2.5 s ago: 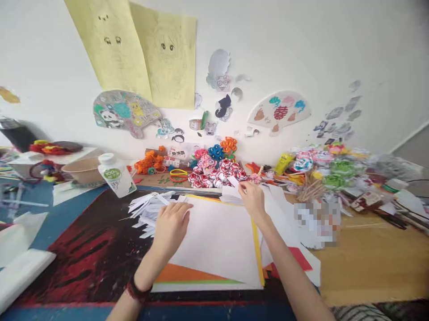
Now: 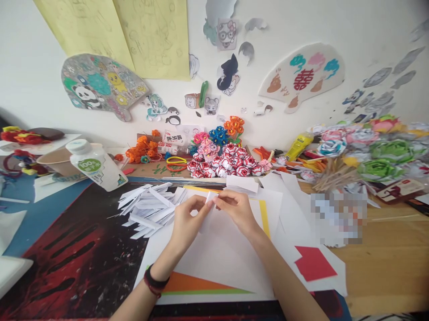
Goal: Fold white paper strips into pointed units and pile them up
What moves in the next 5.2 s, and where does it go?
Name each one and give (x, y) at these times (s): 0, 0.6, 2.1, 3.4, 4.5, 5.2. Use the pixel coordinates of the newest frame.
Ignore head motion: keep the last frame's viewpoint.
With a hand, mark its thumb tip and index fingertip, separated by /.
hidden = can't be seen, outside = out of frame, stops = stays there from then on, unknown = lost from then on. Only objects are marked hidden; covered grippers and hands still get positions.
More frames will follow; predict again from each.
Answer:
small white paper strip: (209, 202) (209, 204) (210, 228) (214, 224) (227, 200) (227, 198)
left hand: (212, 202)/(212, 206) (212, 202)/(213, 207) (208, 202)/(209, 212) (214, 206)/(211, 220) (221, 212)/(217, 225) (215, 208)/(212, 223)
right hand: (214, 200)/(215, 202) (215, 199)/(216, 202) (212, 209)/(216, 214) (219, 201)/(222, 208) (236, 187)/(237, 194) (238, 184)/(233, 186)

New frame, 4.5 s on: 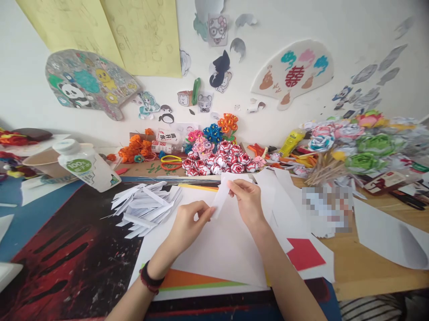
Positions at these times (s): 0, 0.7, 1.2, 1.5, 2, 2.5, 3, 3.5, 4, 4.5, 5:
small white paper strip: (220, 196) (220, 194) (213, 200) (202, 206) (202, 210) (205, 207) (208, 210) (210, 212) stops
left hand: (214, 209)/(210, 221) (208, 205)/(206, 219) (203, 200)/(204, 206) (196, 196)/(197, 198) (190, 198)/(191, 194) (196, 194)/(196, 195) (198, 197)/(197, 200) (199, 199)/(197, 201) (201, 202)/(198, 203) (197, 198)/(198, 203) (201, 199)/(201, 203)
right hand: (228, 183)/(229, 190) (230, 181)/(225, 182) (209, 201)/(205, 192) (202, 205)/(199, 203) (200, 205)/(203, 212) (204, 203)/(209, 212) (205, 201)/(199, 204) (206, 202)/(210, 213) (205, 203)/(217, 213) (205, 205)/(215, 215) (206, 203)/(217, 212)

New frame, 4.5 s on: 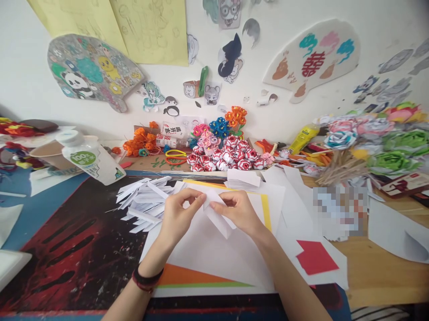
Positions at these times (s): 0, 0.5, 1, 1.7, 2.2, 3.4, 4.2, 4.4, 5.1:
small white paper strip: (219, 212) (220, 211) (219, 212) (218, 212) (220, 213) (222, 211) (223, 185) (222, 185) (227, 190)
left hand: (204, 195)/(204, 200) (208, 197)/(208, 201) (209, 198)/(207, 202) (209, 199)/(205, 203) (207, 196)/(206, 201) (208, 198)/(207, 203) (212, 199)/(209, 203) (211, 200)/(209, 204) (213, 203)/(206, 212)
right hand: (213, 203)/(223, 213) (213, 201)/(225, 210) (213, 201)/(229, 212) (212, 204)/(219, 212) (213, 205)/(227, 215) (215, 203)/(230, 212) (215, 202)/(216, 203) stops

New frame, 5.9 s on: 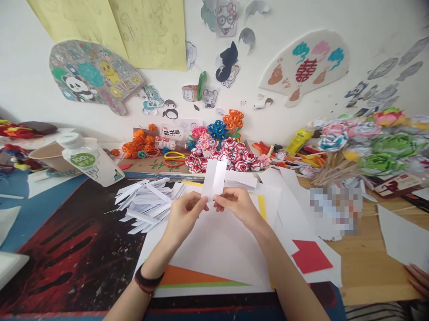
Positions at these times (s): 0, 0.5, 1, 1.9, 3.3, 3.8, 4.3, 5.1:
left hand: (208, 197)/(208, 207) (201, 203)/(210, 203) (206, 196)/(203, 187) (204, 197)/(206, 201) (204, 196)/(205, 201) (216, 202)/(214, 211) (215, 202)/(212, 214) (207, 198)/(207, 208)

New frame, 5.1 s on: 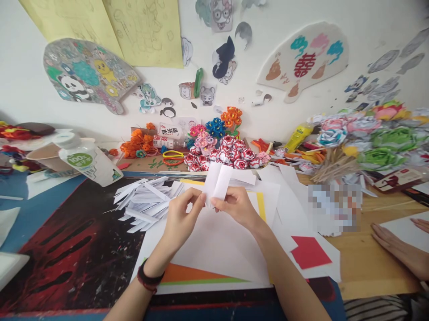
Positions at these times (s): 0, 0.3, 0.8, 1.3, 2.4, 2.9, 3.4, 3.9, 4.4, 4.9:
small white paper strip: (217, 183) (214, 184) (207, 200) (208, 205) (211, 206) (212, 207) stops
left hand: (204, 196)/(204, 205) (204, 197)/(203, 207) (201, 195)/(201, 198) (200, 199)/(204, 189) (202, 196)/(204, 196) (203, 196)/(205, 198) (201, 195)/(201, 198) (199, 193)/(201, 197) (200, 194)/(201, 199) (203, 196)/(202, 206)
right hand: (212, 200)/(210, 203) (216, 189)/(213, 193) (206, 201)/(202, 201) (205, 200)/(207, 206) (207, 202)/(213, 210) (206, 200)/(212, 209) (207, 201)/(224, 208) (207, 201)/(227, 208) (207, 202)/(221, 210) (209, 199)/(224, 208)

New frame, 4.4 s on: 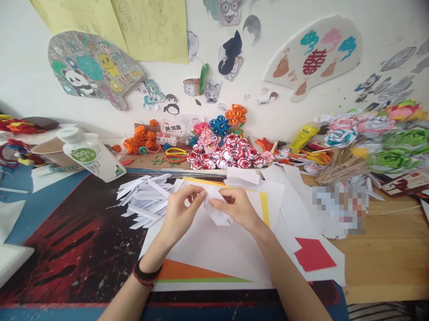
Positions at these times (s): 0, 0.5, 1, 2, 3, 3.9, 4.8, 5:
small white paper strip: (217, 206) (219, 205) (220, 201) (220, 183) (220, 184) (219, 180) (210, 178) (211, 177)
left hand: (204, 193)/(205, 197) (207, 195)/(206, 205) (209, 196)/(204, 207) (212, 195)/(207, 201) (213, 198)/(205, 205) (211, 195)/(208, 202) (200, 198)/(213, 200) (207, 195)/(209, 187)
right hand: (211, 201)/(225, 209) (213, 198)/(228, 207) (215, 194)/(228, 205) (213, 196)/(210, 195) (220, 200)/(221, 201) (216, 194)/(216, 200) (218, 192)/(218, 199) (216, 193)/(214, 196)

